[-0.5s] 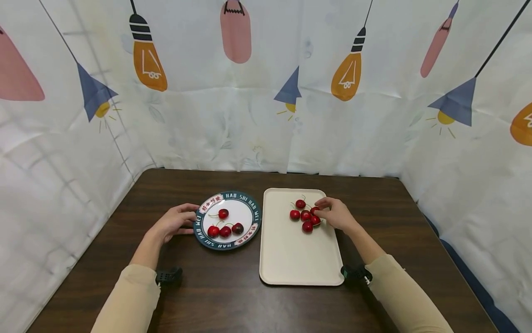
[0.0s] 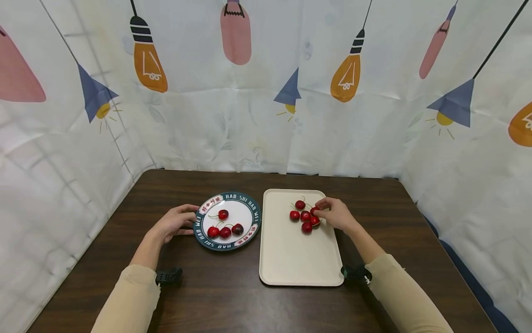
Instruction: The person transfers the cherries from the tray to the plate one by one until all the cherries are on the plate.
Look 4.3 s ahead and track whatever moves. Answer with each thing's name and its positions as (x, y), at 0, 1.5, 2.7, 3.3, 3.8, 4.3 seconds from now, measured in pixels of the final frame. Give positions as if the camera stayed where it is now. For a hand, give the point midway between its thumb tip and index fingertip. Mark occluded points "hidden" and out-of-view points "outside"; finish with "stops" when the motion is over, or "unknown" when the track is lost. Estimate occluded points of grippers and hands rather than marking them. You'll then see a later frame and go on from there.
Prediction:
red cherry: (315, 211) (288, 204) (257, 218) (248, 223) (243, 225) (246, 222)
right hand: (308, 211) (281, 204) (247, 218) (237, 224) (233, 226) (238, 222)

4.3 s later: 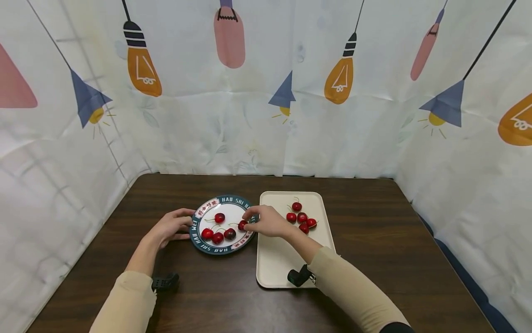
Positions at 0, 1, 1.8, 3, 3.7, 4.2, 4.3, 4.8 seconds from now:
red cherry: (297, 206) (297, 206) (297, 206) (295, 203) (286, 201) (273, 207) (271, 208) (258, 214)
right hand: (234, 225) (273, 210) (292, 204) (287, 204) (277, 202) (264, 208) (262, 209) (249, 216)

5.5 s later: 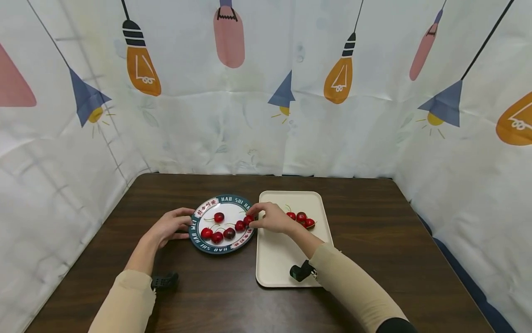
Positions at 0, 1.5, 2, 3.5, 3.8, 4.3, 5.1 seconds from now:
red cherry: (309, 223) (309, 223) (309, 223) (309, 223) (309, 223) (310, 223) (314, 212)
right hand: (238, 222) (246, 218) (263, 212) (302, 218) (301, 224) (301, 227) (305, 215)

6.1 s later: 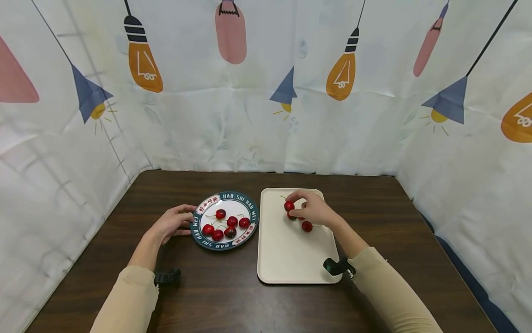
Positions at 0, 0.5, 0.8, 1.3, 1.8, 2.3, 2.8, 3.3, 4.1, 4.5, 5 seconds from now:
red cherry: (289, 205) (272, 211) (267, 213) (257, 216) (253, 218) (250, 219) (246, 222) stops
right hand: (280, 209) (263, 215) (257, 216) (246, 219) (241, 222) (238, 222) (254, 213) (272, 207) (294, 208) (295, 213) (293, 214)

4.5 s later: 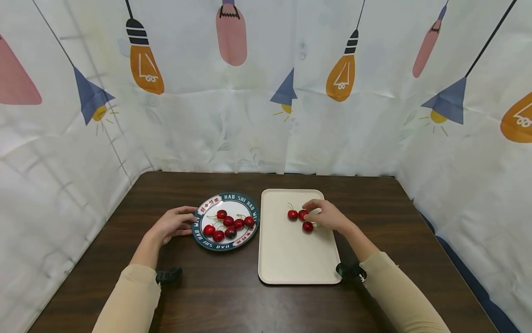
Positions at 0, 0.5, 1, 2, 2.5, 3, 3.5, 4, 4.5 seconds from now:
red cherry: (303, 215) (303, 215) (302, 214) (295, 206) (275, 208) (257, 215) (247, 217) (243, 215) (241, 216)
right hand: (296, 214) (294, 215) (295, 214) (285, 208) (264, 209) (245, 217) (235, 219) (231, 216) (235, 214)

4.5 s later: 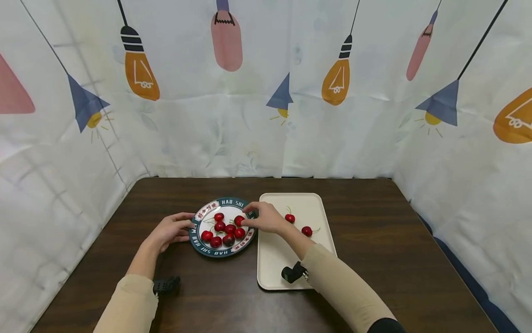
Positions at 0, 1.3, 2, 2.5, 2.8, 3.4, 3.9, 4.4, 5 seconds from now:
red cherry: (289, 218) (289, 218) (289, 218) (288, 217) (285, 214) (268, 215) (254, 218) (249, 221) (242, 223)
right hand: (233, 219) (281, 211) (281, 220) (279, 220) (276, 217) (258, 217) (244, 220) (238, 223) (232, 226)

